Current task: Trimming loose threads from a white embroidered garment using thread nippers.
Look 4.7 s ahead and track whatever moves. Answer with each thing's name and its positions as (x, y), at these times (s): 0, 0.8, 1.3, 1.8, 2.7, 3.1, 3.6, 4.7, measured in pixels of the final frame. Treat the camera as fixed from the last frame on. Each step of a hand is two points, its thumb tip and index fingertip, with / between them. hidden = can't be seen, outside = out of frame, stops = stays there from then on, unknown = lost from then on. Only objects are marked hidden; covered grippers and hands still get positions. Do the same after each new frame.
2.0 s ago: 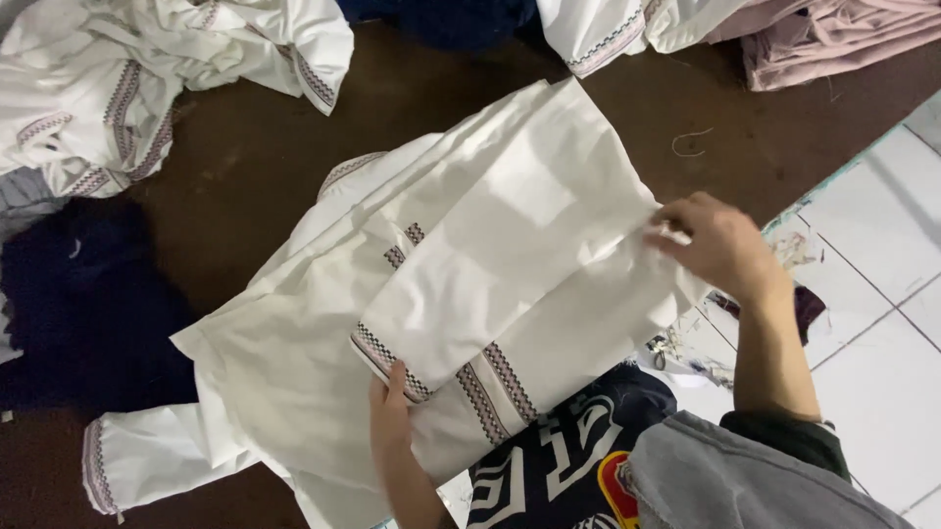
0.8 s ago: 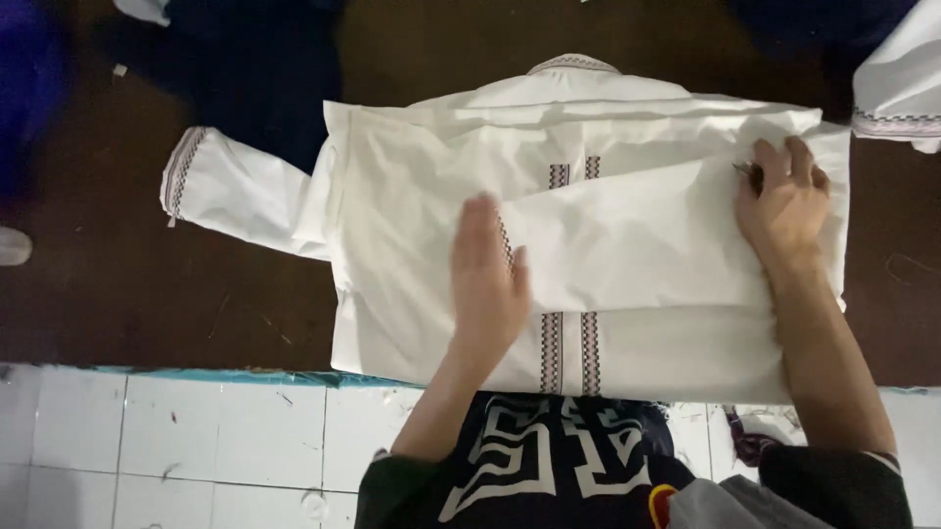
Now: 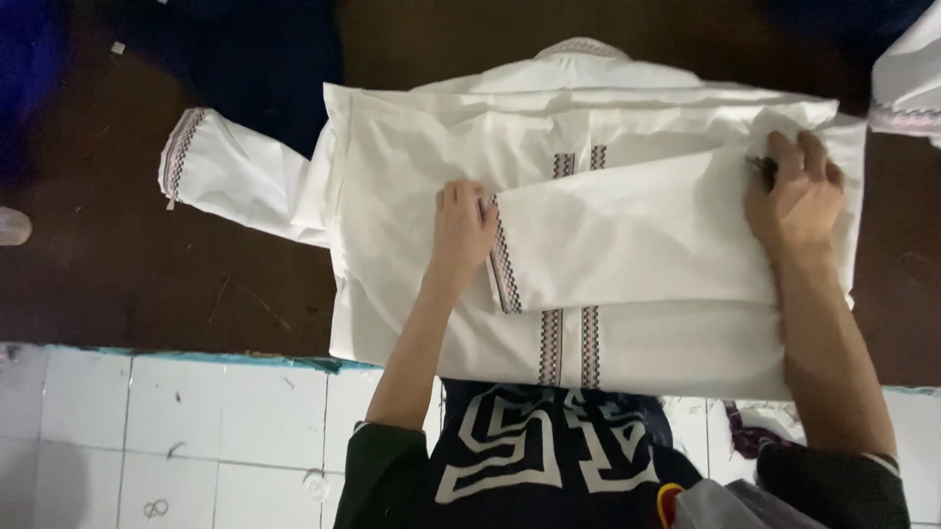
white embroidered shirt: (570, 235) (573, 240) (574, 245) (586, 244) (657, 284) (645, 274) (610, 266) (590, 255)
yellow-handled thread nippers: (765, 170) (492, 197) (477, 199) (595, 141) (884, 151) (917, 127) (858, 116) (753, 231)
left hand: (491, 208)/(480, 193) (504, 312)/(505, 292) (517, 331)/(509, 317) (538, 294)/(520, 290) (634, 273)/(599, 287) (634, 278)/(618, 248) (622, 290)/(610, 266) (572, 281)/(563, 256)
right hand: (757, 166)/(774, 137) (497, 203)/(493, 184) (493, 209)/(490, 190) (579, 137)/(595, 138) (856, 114)/(849, 162) (887, 87)/(903, 165) (831, 74)/(814, 139) (716, 224)/(706, 204)

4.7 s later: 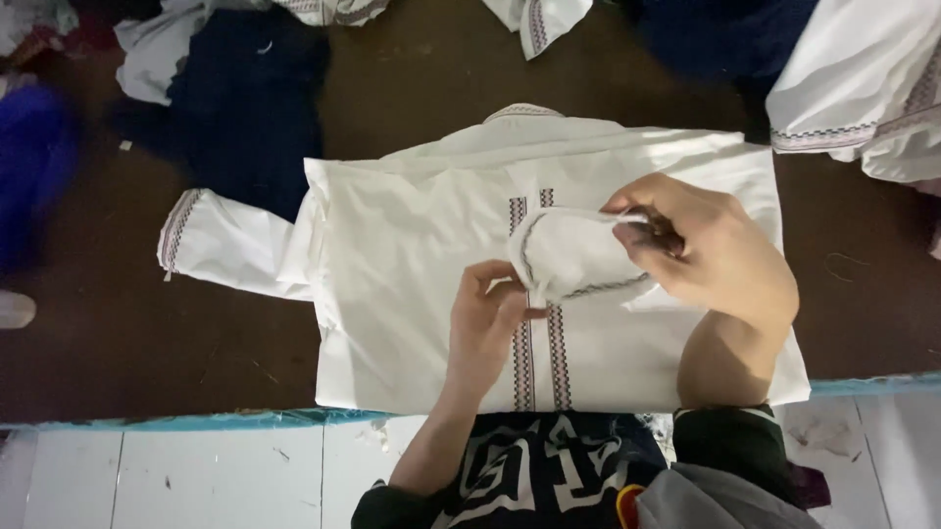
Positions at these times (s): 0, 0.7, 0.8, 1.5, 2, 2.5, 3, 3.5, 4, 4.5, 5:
white embroidered shirt: (532, 267) (533, 257) (532, 256) (533, 255) (530, 251) (528, 249) (523, 248) stops
yellow-handled thread nippers: (656, 231) (630, 272) (631, 269) (575, 312) (607, 286) (591, 290) (591, 278) (591, 275) (597, 264) (583, 278) (573, 286)
left hand: (520, 292)/(514, 274) (541, 293)/(516, 241) (540, 297)/(517, 246) (551, 306)/(514, 251) (544, 293)/(514, 251) (536, 287)/(539, 276) (527, 288)/(523, 271) (527, 292)/(521, 268) (528, 293)/(520, 270) (535, 279)/(541, 264) (516, 286)/(522, 279)
right hand: (626, 228)/(616, 213) (623, 270)/(605, 253) (629, 271)/(614, 250) (596, 284)/(576, 295) (583, 284)/(577, 286) (618, 283)/(576, 277) (589, 304)/(586, 266) (586, 298)/(587, 271) (589, 293)/(585, 252) (576, 280)/(570, 281) (577, 304)/(588, 277)

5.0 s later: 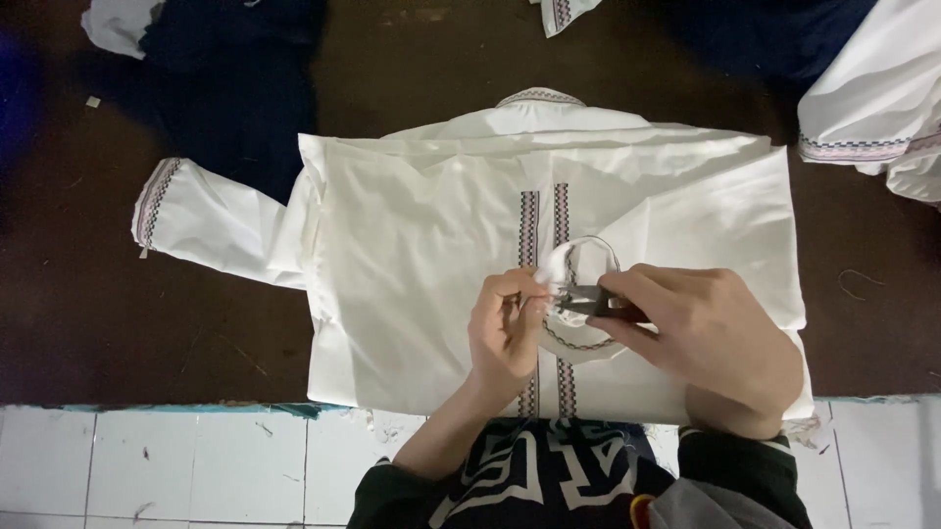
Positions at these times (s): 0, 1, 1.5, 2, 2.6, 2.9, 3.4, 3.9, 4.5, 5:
yellow-handled thread nippers: (594, 301) (642, 245) (644, 243) (633, 252) (653, 290) (592, 311) (632, 274) (576, 328) (651, 296) (608, 313)
left hand: (535, 299)/(540, 292) (571, 353)/(548, 324) (587, 348)/(581, 345) (561, 336)/(571, 344) (536, 293)/(555, 284) (553, 301)/(577, 273) (547, 296)/(548, 299) (553, 304)/(558, 303) (542, 302)/(547, 320) (547, 308)/(549, 326)
right hand: (598, 321)/(611, 293) (591, 253)/(605, 253) (594, 250)/(618, 253) (582, 262)/(604, 250) (632, 312)/(641, 262) (586, 321)/(577, 288) (595, 274)/(592, 265) (570, 310)/(577, 295) (629, 324)/(649, 273) (600, 333)/(618, 310)

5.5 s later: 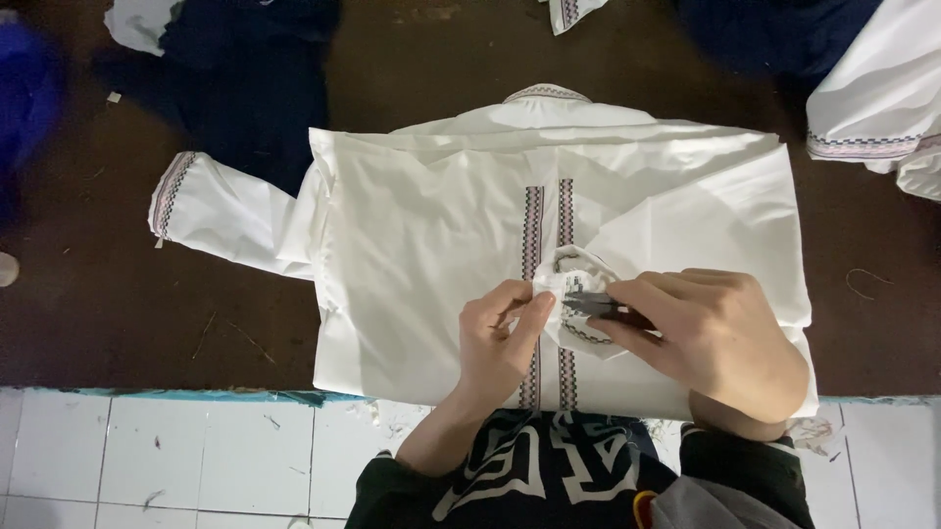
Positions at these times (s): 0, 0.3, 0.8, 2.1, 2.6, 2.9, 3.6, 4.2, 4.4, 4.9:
white embroidered shirt: (547, 256) (545, 255) (544, 254) (544, 256) (546, 253) (548, 255) (541, 256) (536, 262) (538, 266) (569, 271)
yellow-handled thread nippers: (600, 306) (598, 304) (592, 305) (606, 301) (618, 291) (591, 288) (639, 385) (619, 393) (611, 403) (634, 350)
left hand: (543, 295)/(536, 326) (542, 294)/(541, 318) (540, 295)/(535, 327) (540, 298)/(544, 322) (550, 299)/(559, 273) (551, 297)/(560, 271) (559, 297)/(563, 275) (578, 324)/(587, 307) (572, 327)/(567, 321) (605, 352)/(605, 345)
right hand: (596, 325)/(616, 304) (593, 322)/(610, 298) (589, 325)/(602, 298) (588, 331)/(604, 291) (601, 294)/(602, 287) (602, 283)/(588, 269) (622, 365)/(625, 377) (589, 374)/(594, 372) (586, 417)/(595, 374) (626, 376)/(642, 355)

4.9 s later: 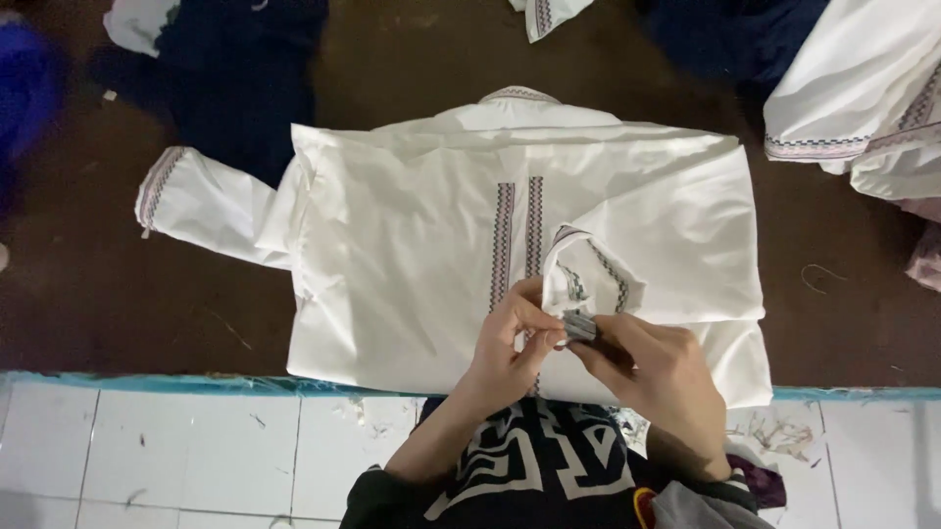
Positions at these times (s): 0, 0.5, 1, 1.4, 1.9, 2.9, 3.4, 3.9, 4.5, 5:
yellow-handled thread nippers: (585, 329) (644, 335) (614, 245) (598, 199) (622, 200) (608, 286) (602, 290) (584, 342) (560, 296) (558, 352)
left hand: (555, 329)/(555, 323) (538, 335)/(536, 333) (202, 284)/(177, 287) (175, 238)/(178, 239) (306, 205)/(294, 202) (507, 313)/(511, 297) (545, 344)/(541, 317) (502, 290)/(492, 266) (494, 326)/(491, 315) (404, 298)/(416, 333)
right hand: (577, 354)/(592, 334) (604, 337)/(611, 299) unknown

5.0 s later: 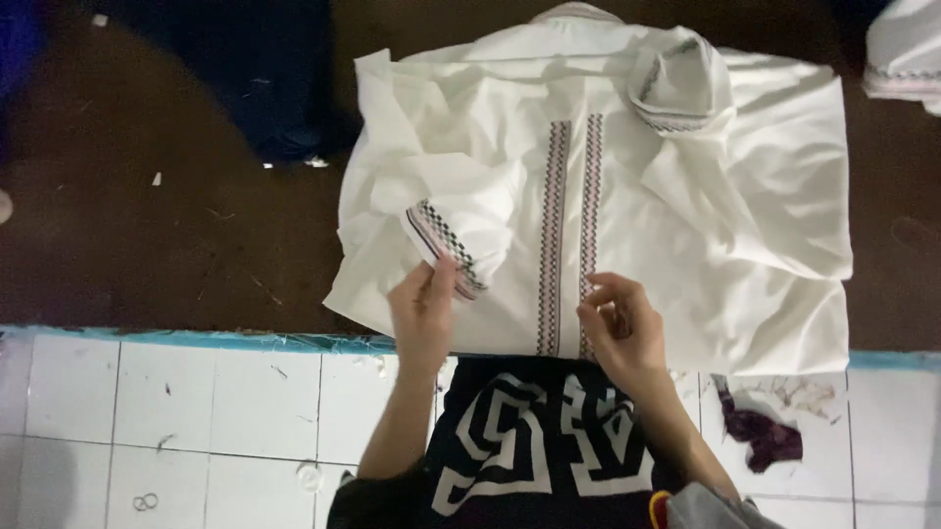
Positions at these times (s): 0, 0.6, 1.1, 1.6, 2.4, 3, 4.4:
white embroidered shirt: (581, 206) (582, 208) (587, 197) (592, 190) stops
yellow-handled thread nippers: (619, 317) (620, 308) (610, 291) (620, 286) (614, 293) (634, 284) (606, 299)
left hand: (458, 256)/(469, 294) (548, 300)/(537, 249) (569, 284)/(560, 257) (567, 278)/(560, 232) (590, 278)/(586, 249) (573, 271)/(555, 222) (579, 267)/(568, 233)
right hand: (582, 307)/(590, 278) (578, 299)/(591, 281) (591, 307)/(616, 289) (593, 301)/(629, 288) (612, 267)/(602, 255) (609, 267)/(603, 269) (591, 321)/(609, 306)

